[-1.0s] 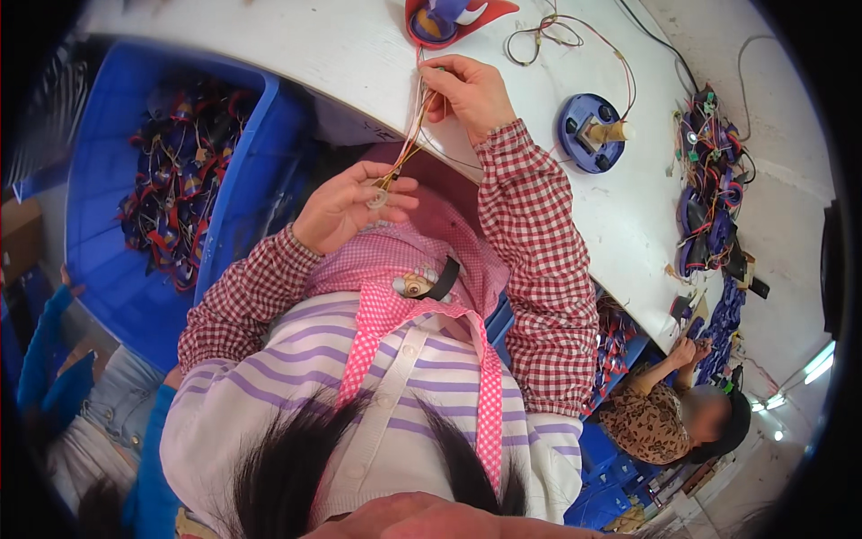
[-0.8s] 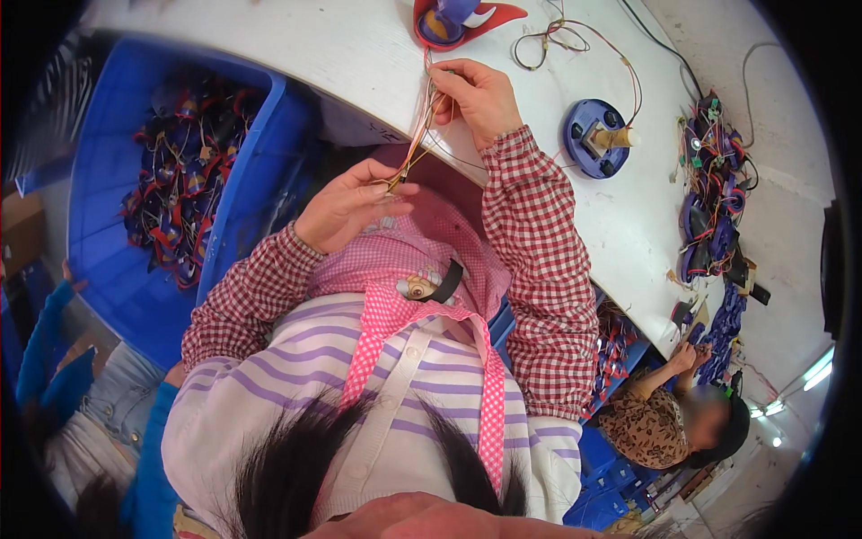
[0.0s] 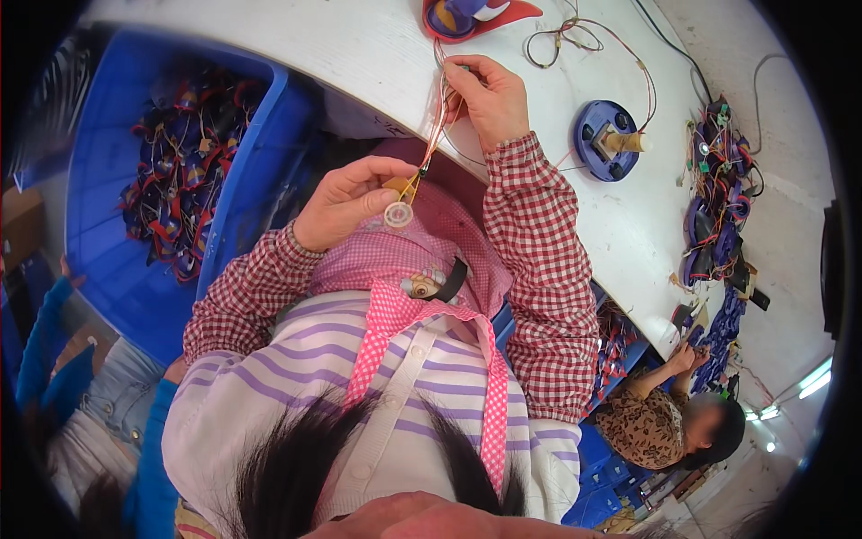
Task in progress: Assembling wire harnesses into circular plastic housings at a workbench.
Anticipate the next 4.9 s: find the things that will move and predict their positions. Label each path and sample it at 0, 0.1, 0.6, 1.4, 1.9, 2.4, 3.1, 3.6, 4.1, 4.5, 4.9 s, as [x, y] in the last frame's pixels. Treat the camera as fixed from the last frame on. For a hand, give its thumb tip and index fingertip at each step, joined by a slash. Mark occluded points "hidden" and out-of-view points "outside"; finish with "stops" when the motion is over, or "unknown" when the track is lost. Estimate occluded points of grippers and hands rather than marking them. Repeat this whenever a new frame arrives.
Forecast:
wire harness with small green circuit boards: [434, 135] [433, 135] [427, 129] [427, 124] [431, 125] [433, 117] [424, 130] stops
left hand: [396, 197]/[408, 164] [394, 201]/[404, 170] [389, 194]/[391, 171] [391, 197]/[410, 167] [384, 181]/[393, 156] [399, 174]/[404, 146] [393, 190]/[400, 176] [392, 198]/[400, 181] stops

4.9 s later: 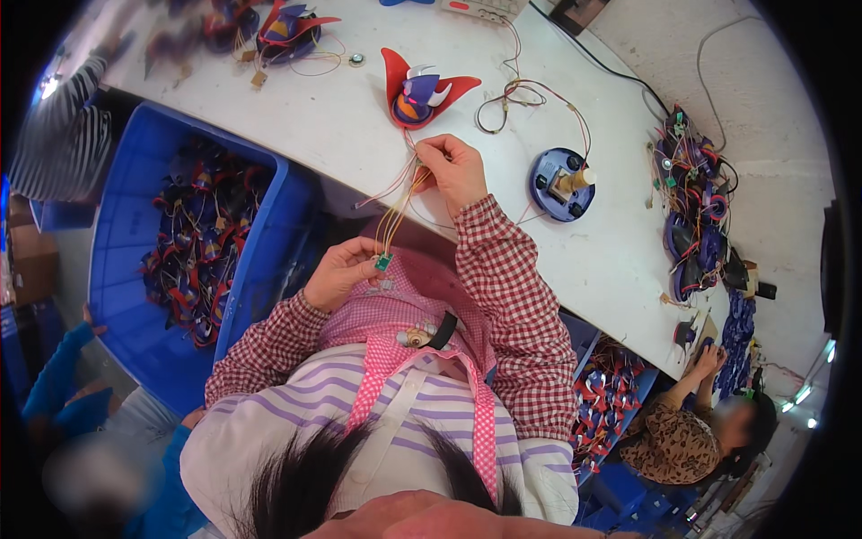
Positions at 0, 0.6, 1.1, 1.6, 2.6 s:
wire harness with small green circuit boards: [404, 202] [406, 201] [405, 200] [422, 197] [438, 212]
left hand: [381, 267]/[386, 251] [381, 267]/[387, 252] [374, 261]/[380, 247] [387, 251]/[395, 240] [426, 262]/[432, 257]
right hand: [421, 148]/[418, 150] [422, 147]/[417, 148] [423, 150]/[420, 151] [439, 214]/[445, 190] [427, 283]/[433, 271]

